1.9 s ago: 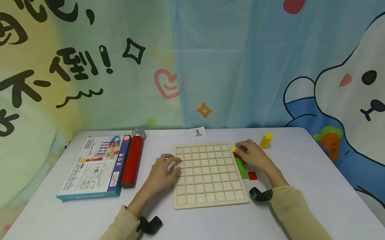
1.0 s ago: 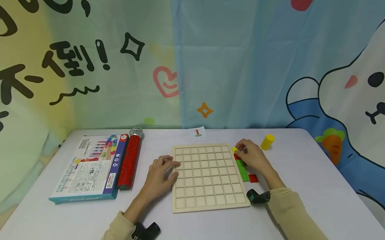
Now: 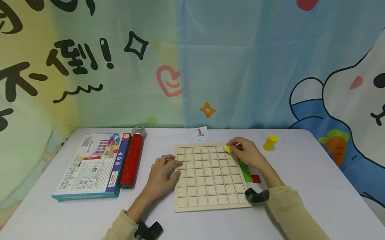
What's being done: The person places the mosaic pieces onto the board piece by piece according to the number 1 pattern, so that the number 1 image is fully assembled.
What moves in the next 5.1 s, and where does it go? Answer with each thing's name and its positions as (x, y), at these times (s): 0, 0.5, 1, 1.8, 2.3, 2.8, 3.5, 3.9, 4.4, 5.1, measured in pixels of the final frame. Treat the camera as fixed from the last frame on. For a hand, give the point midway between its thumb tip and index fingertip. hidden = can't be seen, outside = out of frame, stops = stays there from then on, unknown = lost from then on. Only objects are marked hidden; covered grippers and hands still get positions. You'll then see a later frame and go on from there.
yellow mosaic piece: (228, 149) (218, 153) (210, 155) (200, 156) stops
right hand: (233, 145) (223, 149) (215, 150) (204, 152) (201, 152) (200, 154) (210, 151) (228, 148) (244, 150) (244, 154)

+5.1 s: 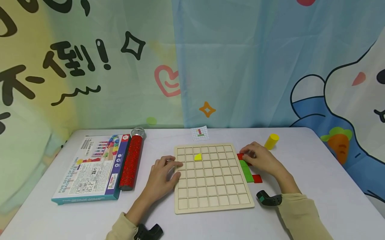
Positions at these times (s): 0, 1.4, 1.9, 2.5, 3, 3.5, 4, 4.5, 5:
red square mosaic tile: (241, 156) (233, 154) (226, 154) (219, 154) (212, 155) (208, 156) stops
right hand: (245, 154) (238, 152) (232, 151) (224, 150) (218, 151) (214, 152) (212, 152) stops

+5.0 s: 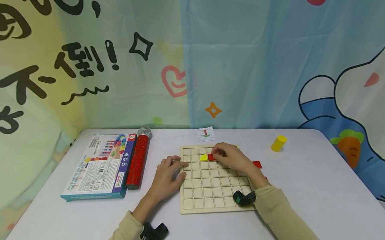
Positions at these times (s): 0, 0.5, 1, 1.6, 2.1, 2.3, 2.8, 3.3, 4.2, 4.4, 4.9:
red square mosaic tile: (257, 165) (257, 165) (257, 165) (257, 165) (257, 165) (257, 165) (257, 165) (258, 163) (248, 162) (244, 162) (238, 162)
right hand: (217, 154) (218, 154) (225, 155) (239, 155) (255, 158) (258, 160) (260, 164) (260, 163) (249, 162) (246, 162) (240, 162)

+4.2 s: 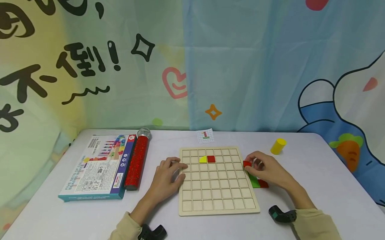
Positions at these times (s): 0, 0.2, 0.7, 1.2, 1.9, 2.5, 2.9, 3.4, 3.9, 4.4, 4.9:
red square mosaic tile: (247, 164) (244, 164) (237, 163) (235, 163) (225, 163) (217, 164) (213, 166) stops
right hand: (249, 164) (246, 164) (240, 164) (237, 163) (227, 162) (220, 163) (218, 165) (216, 165) (216, 166) (218, 164) (227, 163)

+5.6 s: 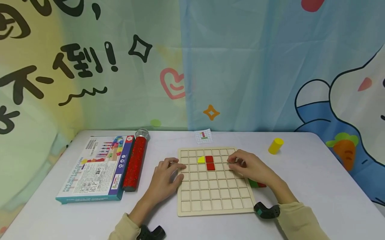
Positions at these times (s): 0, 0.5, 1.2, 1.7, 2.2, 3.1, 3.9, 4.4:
red square mosaic tile: (262, 185) (262, 185) (262, 185) (261, 183) (261, 180) (257, 172) (241, 172) (233, 171)
right hand: (233, 163) (245, 165) (259, 175) (261, 180) (261, 180) (258, 172) (241, 172) (234, 172)

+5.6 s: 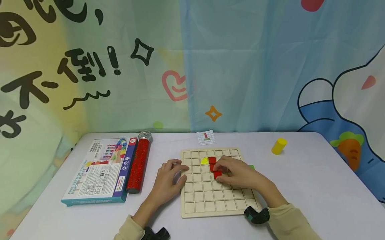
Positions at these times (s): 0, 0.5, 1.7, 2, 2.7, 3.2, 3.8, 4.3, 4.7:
green square mosaic tile: (251, 167) (251, 167) (251, 167) (251, 167) (251, 168) (250, 164) (238, 166) (230, 170) (226, 172)
right hand: (219, 174) (217, 175) (247, 164) (253, 165) (255, 166) (253, 161) (243, 163) (236, 166) (231, 168)

